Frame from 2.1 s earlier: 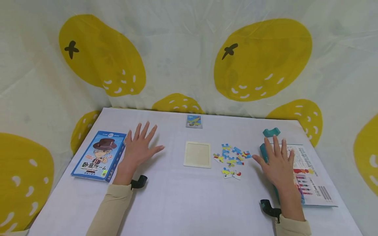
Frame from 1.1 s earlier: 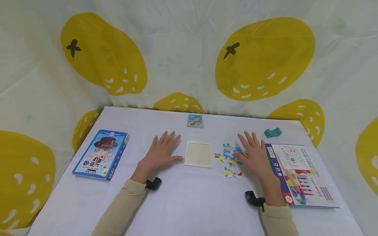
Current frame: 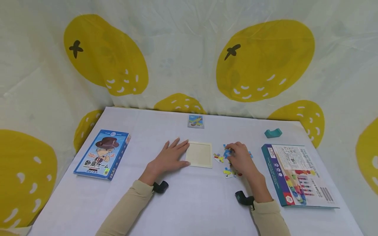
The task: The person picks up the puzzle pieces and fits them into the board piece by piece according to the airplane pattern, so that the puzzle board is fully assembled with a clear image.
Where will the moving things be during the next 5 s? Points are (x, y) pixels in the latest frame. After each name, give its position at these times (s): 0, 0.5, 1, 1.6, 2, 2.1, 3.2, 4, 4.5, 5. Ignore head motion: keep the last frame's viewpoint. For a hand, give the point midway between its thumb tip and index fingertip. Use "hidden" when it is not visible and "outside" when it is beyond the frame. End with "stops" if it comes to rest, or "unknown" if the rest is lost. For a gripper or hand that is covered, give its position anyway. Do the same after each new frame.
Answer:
blue puzzle piece with cloud: (227, 153) (216, 152) (197, 149) (192, 147) stops
blue sky puzzle piece: (238, 151) (238, 151) (238, 151) (238, 151) (238, 151) (238, 151) (238, 151) (232, 148) (212, 147) (199, 146)
right hand: (231, 153) (221, 150) (204, 148) (198, 145) (198, 145) (201, 145) (242, 151) (239, 148) (218, 147) (206, 145)

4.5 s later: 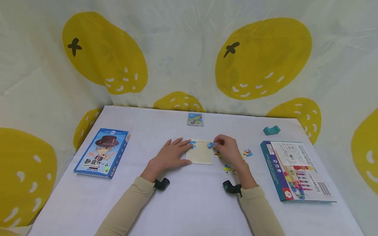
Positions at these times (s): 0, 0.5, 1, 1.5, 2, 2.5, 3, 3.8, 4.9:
blue sky puzzle piece: (211, 145) (199, 144) stops
right hand: (218, 145) (205, 142) (204, 142) (204, 143) (204, 145) (205, 144) (218, 140) (245, 145) (248, 148)

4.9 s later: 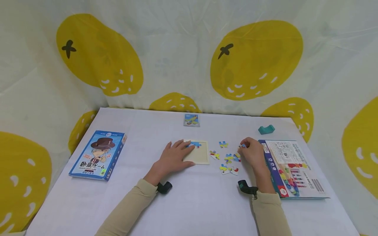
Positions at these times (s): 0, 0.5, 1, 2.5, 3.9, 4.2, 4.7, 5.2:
blue puzzle piece with red tail: (243, 146) (233, 143) (218, 141) (203, 145) stops
right hand: (244, 147) (235, 144) (219, 142) (206, 143) (227, 141) (227, 144) (228, 145) (223, 143)

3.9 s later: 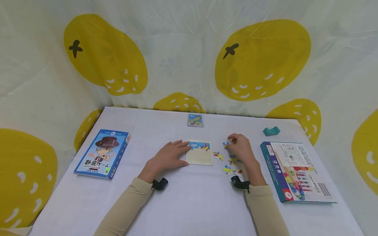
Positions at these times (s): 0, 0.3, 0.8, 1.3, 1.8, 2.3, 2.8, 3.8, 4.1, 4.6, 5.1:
blue and yellow edge puzzle piece: (227, 144) (227, 144) (227, 145) (221, 145) (201, 149) (194, 152) stops
right hand: (231, 142) (231, 145) (232, 146) (227, 144) (208, 148) (200, 150) (199, 150) (207, 149) (219, 149) (233, 154) (234, 159)

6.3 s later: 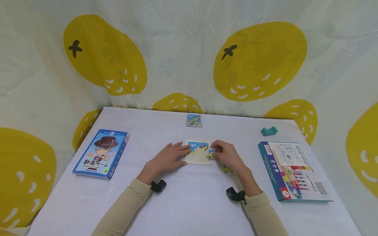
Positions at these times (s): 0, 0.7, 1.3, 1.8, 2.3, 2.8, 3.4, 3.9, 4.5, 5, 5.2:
yellow and blue fuselage puzzle piece: (211, 153) (199, 152) stops
blue, yellow and red puzzle piece: (239, 159) (239, 159) (239, 159) (239, 159) (239, 159) (239, 159) (239, 159) (239, 158) (235, 156) (226, 150) (220, 150)
right hand: (216, 152) (203, 148) (202, 149) (202, 149) (210, 148) (226, 146) (239, 155) (242, 160) (240, 156) (230, 151) (226, 149)

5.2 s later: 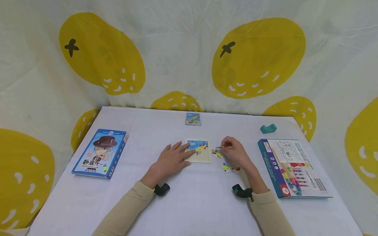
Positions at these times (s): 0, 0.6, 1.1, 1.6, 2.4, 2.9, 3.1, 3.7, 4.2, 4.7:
blue, yellow and red puzzle piece: (220, 148) (213, 147) (203, 149) stops
right hand: (225, 147) (218, 147) (209, 146) (207, 147) (211, 149) (213, 151) (215, 151) (218, 155) (220, 155) (225, 151)

